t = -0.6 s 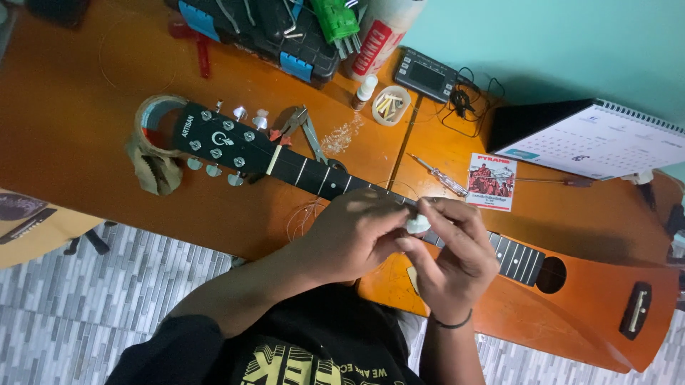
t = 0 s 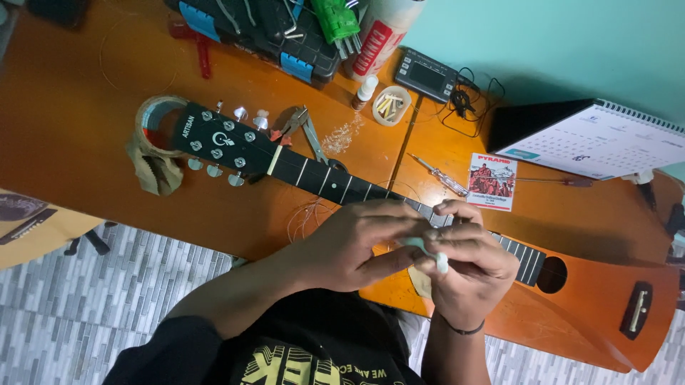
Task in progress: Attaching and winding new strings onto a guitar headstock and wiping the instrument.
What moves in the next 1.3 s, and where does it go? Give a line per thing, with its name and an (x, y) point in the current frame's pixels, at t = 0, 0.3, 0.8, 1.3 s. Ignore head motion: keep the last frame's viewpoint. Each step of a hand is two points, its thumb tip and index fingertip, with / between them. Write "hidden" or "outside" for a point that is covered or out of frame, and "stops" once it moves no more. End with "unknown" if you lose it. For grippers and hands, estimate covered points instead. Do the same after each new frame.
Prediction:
small pale green-white wiping cloth: (427, 252) (437, 257) (432, 269) (436, 274)
left hand: (420, 260)/(435, 239) (427, 261)/(439, 247) (432, 279)/(447, 260) (434, 282)/(451, 266)
right hand: (418, 262)/(431, 247) (442, 263)/(428, 248) (433, 286)/(445, 276) (449, 296)/(441, 263)

